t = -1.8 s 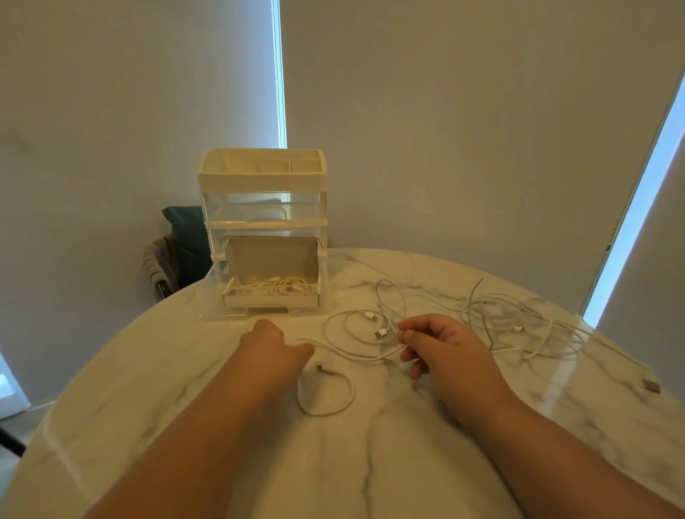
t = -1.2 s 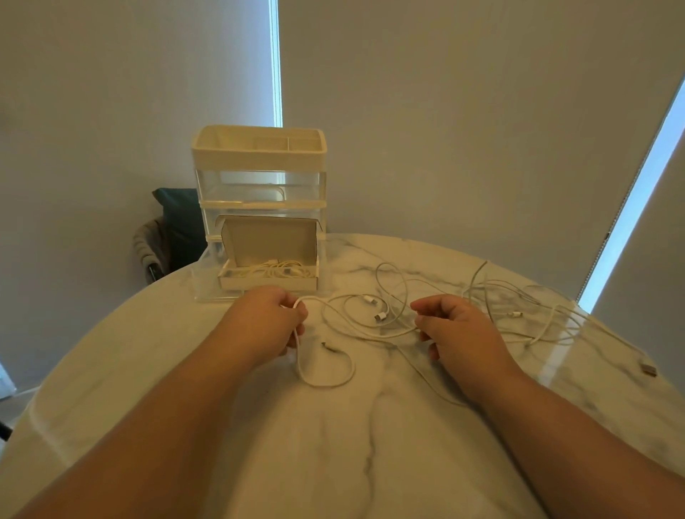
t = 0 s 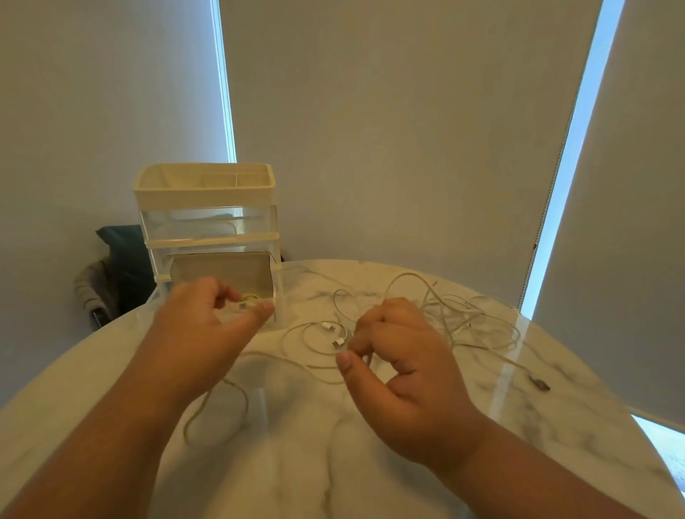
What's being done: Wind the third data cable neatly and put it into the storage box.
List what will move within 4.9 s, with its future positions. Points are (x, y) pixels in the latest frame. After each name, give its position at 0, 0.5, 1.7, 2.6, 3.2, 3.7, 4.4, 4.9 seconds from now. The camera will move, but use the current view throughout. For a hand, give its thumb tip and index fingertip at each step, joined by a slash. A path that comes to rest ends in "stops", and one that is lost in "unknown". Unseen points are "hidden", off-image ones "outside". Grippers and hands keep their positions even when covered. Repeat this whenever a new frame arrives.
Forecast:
white USB data cable: (316, 367) (301, 351) (378, 365) (374, 294) (347, 302) (373, 273) (367, 283) (353, 329)
left hand: (269, 295)/(251, 299) (313, 312)/(351, 333) (334, 349)/(337, 361) (333, 324)/(344, 320) (266, 274)/(289, 273) (266, 282)/(289, 280) (308, 321)/(330, 321) (331, 351)/(362, 358)
right hand: (344, 348)/(348, 360) (269, 466)/(335, 475) (397, 301)/(388, 271) (395, 309)/(377, 300) (362, 364)/(349, 358) (424, 287)/(399, 286) (374, 319)/(365, 273) (368, 312)/(369, 316)

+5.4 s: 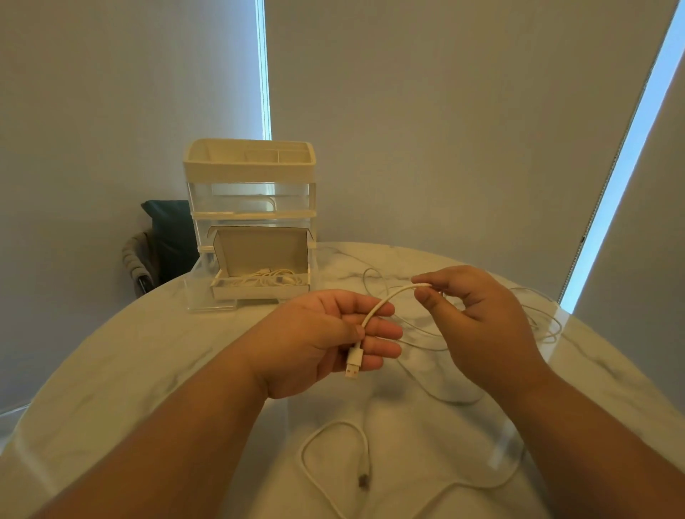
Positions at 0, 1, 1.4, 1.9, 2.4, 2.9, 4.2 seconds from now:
white USB data cable: (394, 292) (376, 311) (391, 315) (386, 307) (379, 306) (383, 307) (394, 316)
left hand: (366, 331)/(392, 316) (355, 303)/(368, 289) (386, 335)/(408, 345) (380, 343)/(394, 336) (376, 346)/(396, 332) (375, 316)/(400, 336) (389, 343)/(408, 364)
right hand: (422, 286)/(412, 277) (396, 308)/(387, 311) (396, 305)/(397, 306) (403, 298)/(396, 300) (409, 296)/(399, 303) (409, 292)/(400, 292) (414, 289)/(412, 280)

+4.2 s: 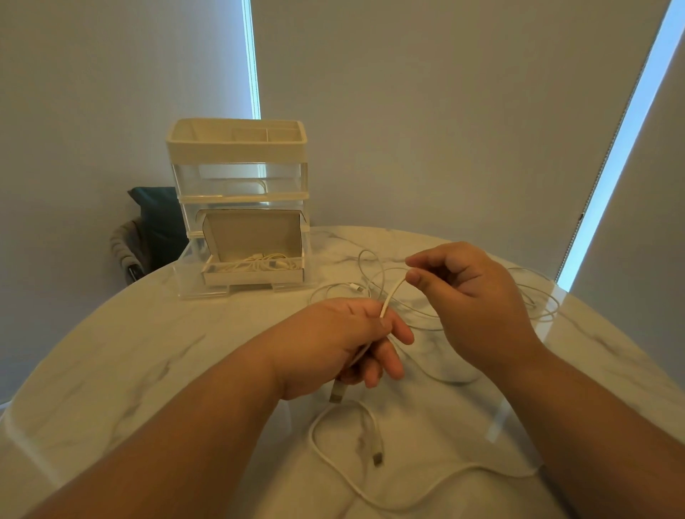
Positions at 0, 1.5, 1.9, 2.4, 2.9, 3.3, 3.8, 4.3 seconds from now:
white USB data cable: (391, 295) (328, 315) (334, 315) (330, 330) (324, 333) (335, 323) (343, 328) (326, 333)
left hand: (385, 323)/(405, 344) (307, 251)/(329, 236) (298, 247)/(319, 232) (305, 241)/(323, 222) (298, 236)/(319, 220) (325, 254)/(341, 229) (324, 284)/(353, 268) (293, 250)/(315, 238)
right hand: (411, 267)/(408, 258) (350, 333)/(348, 340) (352, 343)/(339, 354) (340, 364)/(324, 359) (338, 361)/(311, 353) (356, 343)/(337, 342) (356, 335)/(358, 345) (346, 378)/(353, 396)

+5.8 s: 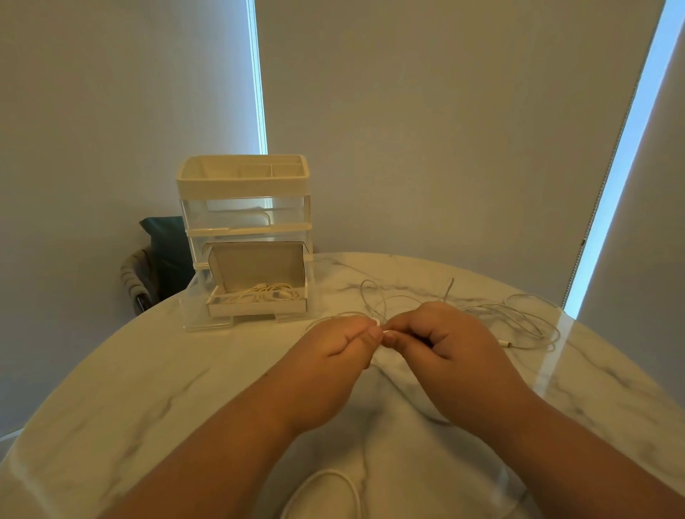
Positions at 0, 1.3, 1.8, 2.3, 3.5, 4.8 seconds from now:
white USB data cable: (380, 330) (374, 349) (366, 359) (365, 396) (377, 348) (346, 314)
left hand: (382, 324)/(374, 362) (375, 365)/(399, 367) (377, 369)/(403, 375) (383, 374)/(399, 374) (387, 359)/(409, 371) (327, 295)/(312, 323)
right hand: (383, 334)/(372, 353) (389, 330)/(374, 337) (382, 339)/(364, 341) (379, 340)/(360, 341) (397, 323)/(381, 327) (380, 338)/(377, 363)

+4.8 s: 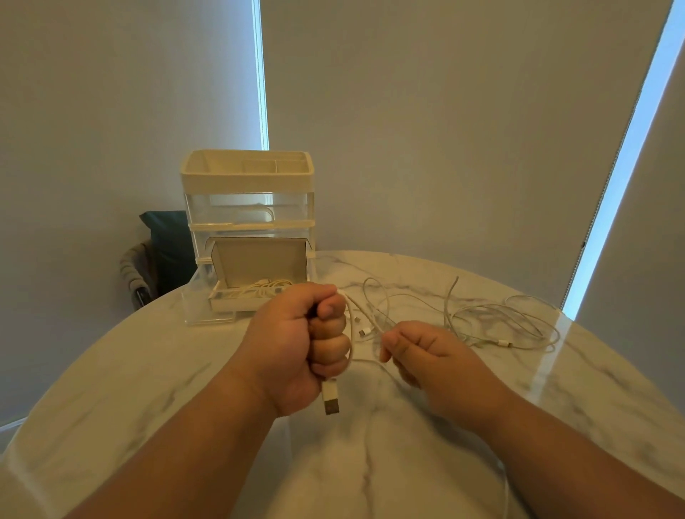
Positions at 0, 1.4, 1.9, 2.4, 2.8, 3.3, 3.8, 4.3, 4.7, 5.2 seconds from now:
white USB data cable: (352, 310) (315, 314) (289, 322) (320, 345) (349, 332) (384, 336) (380, 360) (380, 330) (341, 316) (346, 320)
left hand: (335, 290)/(320, 318) (299, 273)/(316, 262) (277, 292)/(285, 282) (311, 284)/(324, 267) (336, 309)/(360, 294) (385, 346)/(404, 358) (385, 376)/(409, 384) (377, 341)/(368, 369) (318, 290)/(311, 316) (318, 284)/(321, 293)
right hand: (385, 335)/(382, 360) (351, 376)/(347, 394) (352, 380)/(346, 401) (361, 367)/(351, 384) (386, 339)/(369, 355) (407, 315)/(399, 330) (403, 322)/(392, 323) (399, 329)/(399, 338) (382, 357)/(373, 379) (355, 385)/(352, 400)

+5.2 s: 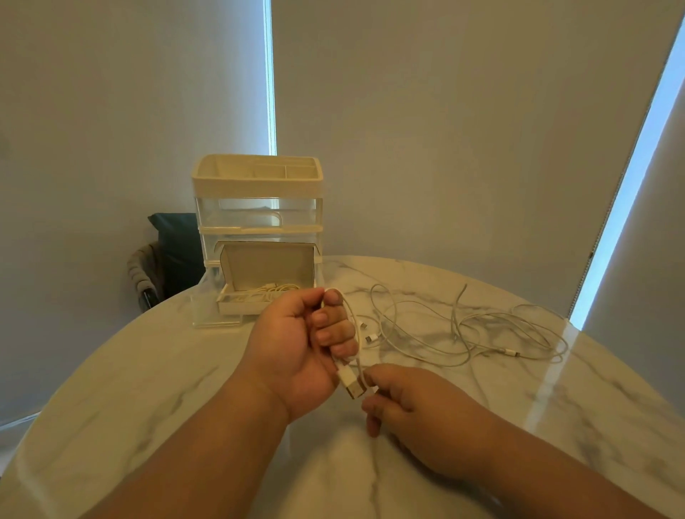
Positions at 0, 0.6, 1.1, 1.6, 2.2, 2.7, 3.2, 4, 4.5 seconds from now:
white USB data cable: (355, 326) (341, 319) (339, 345) (331, 320) (321, 324) (319, 320) (319, 326) (362, 314) (368, 327)
left hand: (329, 291)/(332, 300) (312, 283)/(308, 305) (336, 280)/(356, 286) (333, 295)/(343, 273) (315, 298)/(323, 280) (312, 291)/(324, 275) (312, 292)/(325, 280) (384, 326)/(386, 324) (365, 336)/(385, 342)
right hand: (363, 392)/(360, 407) (401, 336)/(389, 326) (371, 374)/(359, 383) (351, 401)/(334, 392) (363, 372)/(354, 382) (360, 377)/(353, 390) (352, 396)/(345, 402) (409, 329)/(387, 342) (409, 335)/(384, 348)

